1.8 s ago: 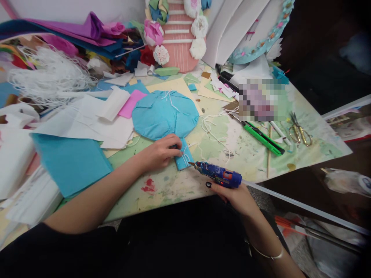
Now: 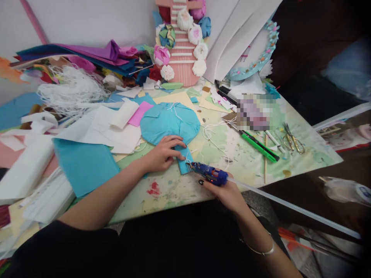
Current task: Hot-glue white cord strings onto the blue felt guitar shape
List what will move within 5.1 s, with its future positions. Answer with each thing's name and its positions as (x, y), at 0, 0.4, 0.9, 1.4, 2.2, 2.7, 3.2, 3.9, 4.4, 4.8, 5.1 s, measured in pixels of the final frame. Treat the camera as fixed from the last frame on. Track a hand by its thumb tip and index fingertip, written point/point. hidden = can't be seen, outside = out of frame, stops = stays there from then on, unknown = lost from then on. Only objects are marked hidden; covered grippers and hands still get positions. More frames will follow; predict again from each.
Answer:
blue felt guitar shape with white strings: (171, 127) (171, 127) (171, 127) (170, 127) (171, 127) (175, 115) (168, 80) (185, 119) (180, 117) (185, 104) (185, 105)
blue hot glue gun: (210, 174) (211, 174) (213, 175) (214, 176) (235, 173) (251, 174) (252, 173) (278, 115) (235, 104) (241, 96) (236, 101)
left hand: (170, 156)/(184, 161) (171, 156)/(184, 161) (173, 156)/(184, 161) (172, 155)/(184, 161) (168, 160)/(194, 153) (179, 139)/(196, 138) (167, 62)/(164, 60) (181, 62)/(177, 78) (173, 73)/(169, 74) (165, 107)/(165, 107) (180, 129)/(176, 130)
right hand: (202, 181)/(205, 181) (202, 181)/(205, 181) (204, 183)/(203, 178) (206, 184)/(203, 178) (221, 178)/(224, 184) (238, 179)/(235, 178) (240, 176)/(232, 183) (256, 122)/(248, 115) (214, 111)/(223, 110) (219, 102)/(228, 104) (218, 104)/(225, 105)

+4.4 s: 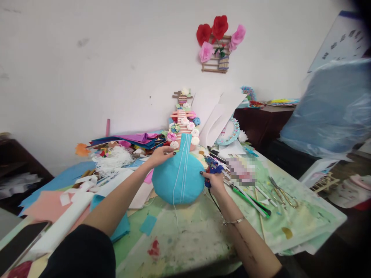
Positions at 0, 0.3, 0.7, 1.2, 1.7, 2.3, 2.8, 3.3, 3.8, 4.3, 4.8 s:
blue felt guitar shape with white strings: (179, 176) (183, 168) (183, 168) (183, 168) (184, 167) (184, 166) (182, 170) (179, 171) (178, 171) (182, 172) (183, 172)
blue hot glue gun: (213, 167) (217, 162) (216, 164) (217, 166) (217, 168) (217, 168) (213, 169) (211, 169) (213, 167) (207, 177) (208, 177)
left hand: (175, 153)/(173, 152) (170, 171)/(170, 170) (179, 185)/(177, 186) (179, 187)/(177, 195) (179, 188)/(179, 194) (179, 188)/(180, 191) (177, 191)/(176, 192) (171, 184)/(149, 170) (173, 183)/(172, 175) (182, 189)/(181, 179) (187, 190)/(184, 179)
right hand: (201, 172)/(207, 171) (203, 166)/(210, 166) (204, 166)/(210, 166) (204, 167)/(211, 167) (205, 167)/(211, 167) (205, 167)/(211, 167) (202, 170)/(209, 170) (200, 171)/(206, 171) (202, 168)/(207, 169) (200, 182)/(200, 183) (202, 183)/(202, 183)

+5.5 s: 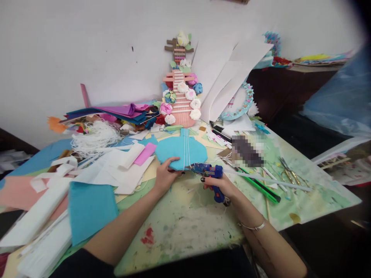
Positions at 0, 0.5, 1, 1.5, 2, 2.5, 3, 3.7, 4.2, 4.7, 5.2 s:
blue hot glue gun: (209, 171) (207, 172) (207, 171) (207, 172) (207, 173) (208, 174) (218, 161) (215, 160) stops
left hand: (183, 172)/(179, 160) (183, 172)/(179, 160) (182, 172)/(179, 160) (181, 172)/(178, 159) (182, 172)/(179, 159) (181, 171)/(178, 160) (182, 171)/(178, 159) (185, 175)/(178, 161) (188, 180)/(188, 178) (187, 180)/(191, 178) (189, 180)/(192, 179)
right hand: (203, 181)/(205, 187) (202, 180)/(205, 186) (203, 180)/(206, 184) (202, 181)/(206, 186) (202, 183)/(206, 187) (204, 184)/(206, 186) (208, 166)/(208, 164) stops

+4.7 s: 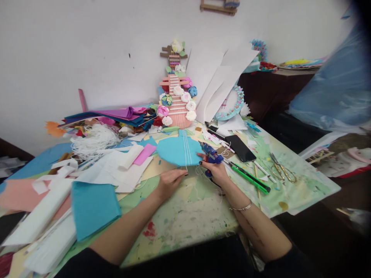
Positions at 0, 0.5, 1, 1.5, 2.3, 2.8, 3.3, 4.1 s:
blue felt guitar shape with white strings: (180, 151) (181, 151) (181, 152) (181, 152) (180, 152) (177, 152) (157, 147) (132, 149)
blue hot glue gun: (212, 154) (211, 154) (210, 155) (211, 155) (212, 156) (207, 158) (192, 158) (174, 166)
left hand: (185, 175)/(189, 173) (187, 175)/(190, 174) (186, 176)/(191, 176) (184, 174)/(186, 174) (180, 168)/(181, 169) (177, 164)/(167, 156) (153, 160)/(146, 147) (126, 163)/(117, 142)
right hand: (201, 162)/(204, 161) (201, 163)/(204, 161) (201, 163)/(203, 161) (201, 163)/(204, 161) (200, 162)/(205, 162) (195, 165)/(199, 164) (177, 165)/(183, 166) (156, 172)/(165, 173)

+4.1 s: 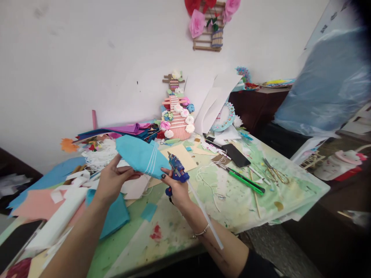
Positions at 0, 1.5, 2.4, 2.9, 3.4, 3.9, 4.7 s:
blue felt guitar shape with white strings: (143, 157) (181, 164) stops
blue hot glue gun: (177, 170) hidden (204, 178) (202, 177) stops
left hand: (139, 167)/(130, 152) (183, 162)/(186, 161) (186, 166)/(188, 164) (187, 164)/(188, 162) (186, 163)/(186, 161) (185, 163)/(186, 161) (183, 162)/(184, 161)

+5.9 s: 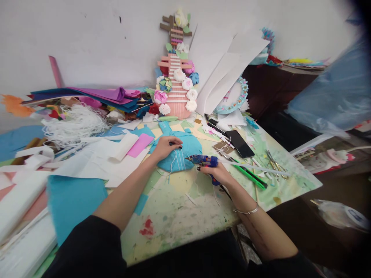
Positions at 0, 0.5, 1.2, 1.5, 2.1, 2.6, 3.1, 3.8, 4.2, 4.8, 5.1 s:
blue hot glue gun: (205, 161) (203, 158) (200, 154) (200, 156) (199, 153) (202, 157) stops
right hand: (200, 169)/(197, 165) (198, 166)/(197, 166) (195, 162)/(193, 159) (196, 164)/(193, 161) (194, 160)/(191, 156) (198, 165)/(194, 162) (198, 165)/(195, 163) (196, 167)/(193, 160) (196, 169)/(193, 162) (198, 168)/(194, 163) (196, 166)/(192, 160)

